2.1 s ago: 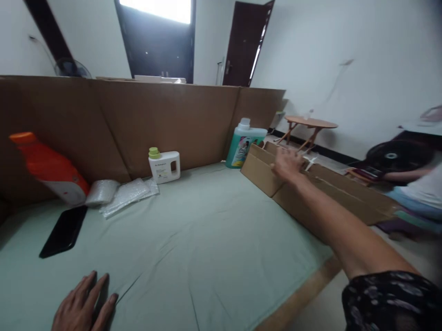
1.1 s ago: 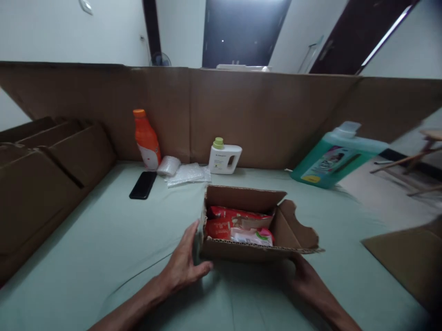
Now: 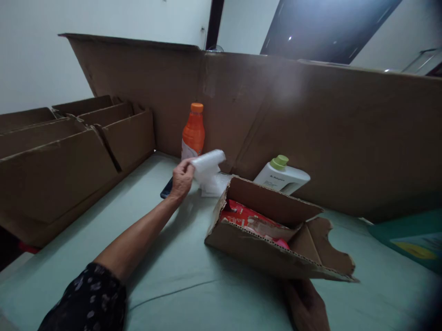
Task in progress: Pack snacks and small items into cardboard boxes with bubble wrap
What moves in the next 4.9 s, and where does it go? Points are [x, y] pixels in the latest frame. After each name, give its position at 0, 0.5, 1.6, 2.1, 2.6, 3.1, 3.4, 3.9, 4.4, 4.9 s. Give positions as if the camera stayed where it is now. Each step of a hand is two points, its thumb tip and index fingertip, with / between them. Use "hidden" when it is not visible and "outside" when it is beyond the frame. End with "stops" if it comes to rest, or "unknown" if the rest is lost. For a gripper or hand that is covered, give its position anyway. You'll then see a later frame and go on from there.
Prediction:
open cardboard box with red and pink snack packs: [266, 232] [259, 250] [259, 250] [259, 250] [259, 250] [254, 213] [247, 208] stops
bubble wrap strip: [206, 164] [163, 260] [123, 287] [120, 283] outside [207, 247] [141, 254] outside outside outside
bubble wrap strip: [211, 179] [163, 308] [170, 259] [166, 199] outside outside outside outside [223, 303] [223, 300]
left hand: [194, 165]/[198, 162] [147, 256]/[155, 249] [96, 260]/[105, 254] [92, 271]/[104, 250] [149, 314]/[157, 297] [205, 227]/[210, 215] [141, 248]/[153, 235] outside outside/[155, 321] outside/[153, 320]
right hand: [282, 279]/[281, 269] [302, 287]/[302, 270] [177, 250]/[176, 247] [175, 190]/[177, 192] [282, 316]/[278, 306] [261, 247]/[265, 235] outside/[252, 296] outside [238, 246]/[236, 242] [235, 253]/[237, 232]

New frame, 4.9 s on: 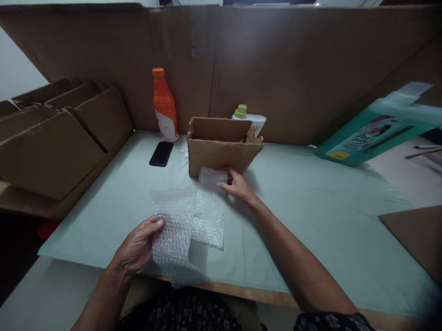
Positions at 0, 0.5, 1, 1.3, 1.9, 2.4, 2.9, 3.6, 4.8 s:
bubble wrap strip: [174, 237] [174, 237] [202, 255] [203, 254] [204, 254] [204, 258] [212, 231] [209, 231] [220, 223]
bubble wrap strip: [211, 206] [212, 196] [212, 196] [212, 196] [212, 196] [212, 196] [212, 196] [210, 210] [222, 216]
left hand: [167, 222]/[166, 220] [166, 228]/[165, 225] [195, 223]/[196, 222] [202, 219]/[204, 212] [199, 217]/[196, 194] [202, 243]/[214, 235] [199, 232]/[200, 208] [197, 242]/[202, 223] [199, 229]/[194, 211]
right hand: [217, 182]/[218, 170] [211, 253]/[205, 239] [207, 296]/[201, 258] [209, 283]/[219, 248] [215, 284]/[211, 261] [225, 274]/[219, 268] [229, 268]/[222, 255] [221, 237]/[216, 234] [226, 233]/[222, 221]

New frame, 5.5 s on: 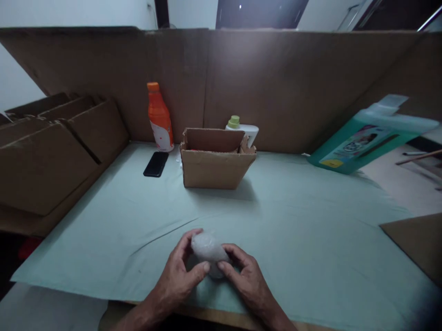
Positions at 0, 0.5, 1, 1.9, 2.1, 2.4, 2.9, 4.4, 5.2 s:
open cardboard box with red and pink snack packs: [215, 160] [217, 160] [204, 211] [190, 204] [190, 204] [201, 210] [208, 209] [83, 169] hidden
bubble wrap strip: [209, 251] [230, 251] [258, 200] [190, 219] [195, 221] stops
bubble wrap strip: [209, 251] [230, 250] [258, 200] [190, 219] [195, 221] stops
black smartphone: [156, 164] [156, 164] [156, 164] [156, 164] [156, 164] [156, 164] [156, 164] [155, 154] [159, 164]
left hand: [206, 259]/[201, 231] [199, 162]/[203, 164] [163, 239]/[181, 238] [155, 243]/[161, 224] [144, 244]/[128, 212] [173, 234]/[165, 205] [183, 243]/[171, 214] [101, 208]/[75, 200] unknown
right hand: [219, 261]/[216, 252] [240, 258]/[233, 253] [260, 210]/[251, 197] [206, 213]/[190, 214] [275, 207]/[266, 203] [230, 238]/[230, 225] [239, 230]/[242, 224] [140, 172]/[141, 168] [153, 178]/[151, 173]

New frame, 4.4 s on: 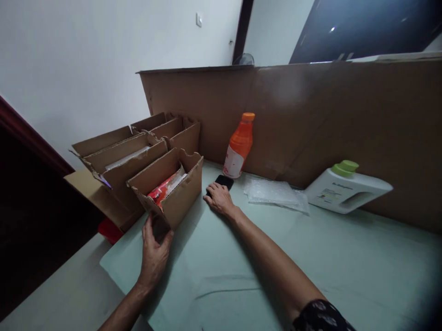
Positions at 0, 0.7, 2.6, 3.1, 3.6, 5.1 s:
open cardboard box with red and pink snack packs: [169, 188] hidden [195, 159] stops
open cardboard box with red snack bags: hidden hidden hidden outside [404, 330] [349, 262]
bubble wrap strip: [276, 193] [276, 193] [276, 193] [276, 193] [276, 193] [266, 187]
black smartphone: [223, 183] [226, 195] [228, 201] stops
right hand: [204, 196]/[205, 192] [217, 208]/[215, 201] unknown

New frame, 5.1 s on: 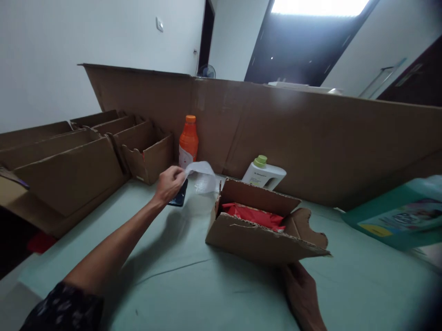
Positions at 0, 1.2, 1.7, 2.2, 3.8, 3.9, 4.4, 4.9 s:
open cardboard box with red snack bags: [257, 225] [255, 227] [255, 227] [247, 233] [251, 214] [248, 204] stops
bubble wrap strip: [201, 175] [117, 276] [230, 303] [230, 303] [230, 303] [230, 303] [227, 310] [226, 308]
right hand: [280, 260]/[277, 256] [172, 277]/[169, 271] [304, 316]/[302, 290] [272, 274]/[266, 271] [266, 243]/[268, 242] [264, 231]/[267, 227] outside/[251, 316] [263, 233]/[264, 221]

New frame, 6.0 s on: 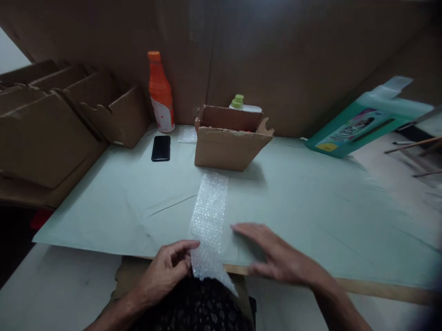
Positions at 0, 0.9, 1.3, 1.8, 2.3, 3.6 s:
bubble wrap strip: [209, 225] [209, 208] [213, 214] [215, 218] [215, 215] [223, 234]
left hand: [193, 259]/[201, 245] [187, 226]/[190, 212] [197, 231]/[204, 221] [199, 237]/[207, 224] [203, 228]/[208, 213] [216, 240]/[216, 201]
right hand: [245, 262]/[231, 227] [211, 238]/[204, 235] [218, 239]/[214, 232] [218, 236]/[213, 226] [220, 231]/[214, 218] [226, 228]/[222, 224]

